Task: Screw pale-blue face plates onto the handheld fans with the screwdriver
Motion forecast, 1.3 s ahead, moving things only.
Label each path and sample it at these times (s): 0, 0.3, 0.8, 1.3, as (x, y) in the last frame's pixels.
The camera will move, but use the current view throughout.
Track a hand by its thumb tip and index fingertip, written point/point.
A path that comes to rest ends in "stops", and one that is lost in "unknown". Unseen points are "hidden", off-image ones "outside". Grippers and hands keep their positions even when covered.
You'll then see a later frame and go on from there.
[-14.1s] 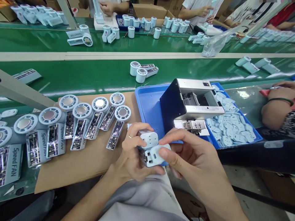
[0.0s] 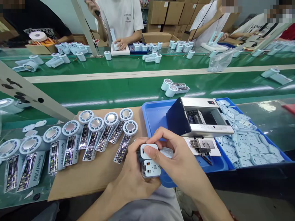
pale-blue oval face plate: (167, 153) (165, 153) (169, 150) (164, 162)
left hand: (154, 172)/(148, 141) (152, 169)/(148, 153) (158, 168)/(150, 154) (167, 198)/(150, 154)
right hand: (142, 149)/(152, 148) (147, 143)/(152, 145) (169, 142)/(165, 134) (162, 153)/(165, 155)

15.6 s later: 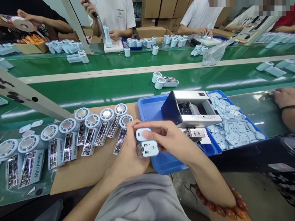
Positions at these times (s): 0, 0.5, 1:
pair of pale-blue handheld fans: (147, 145) (143, 142) (141, 137)
left hand: (149, 151)/(144, 126) (154, 151)/(133, 120) (152, 142)/(143, 130)

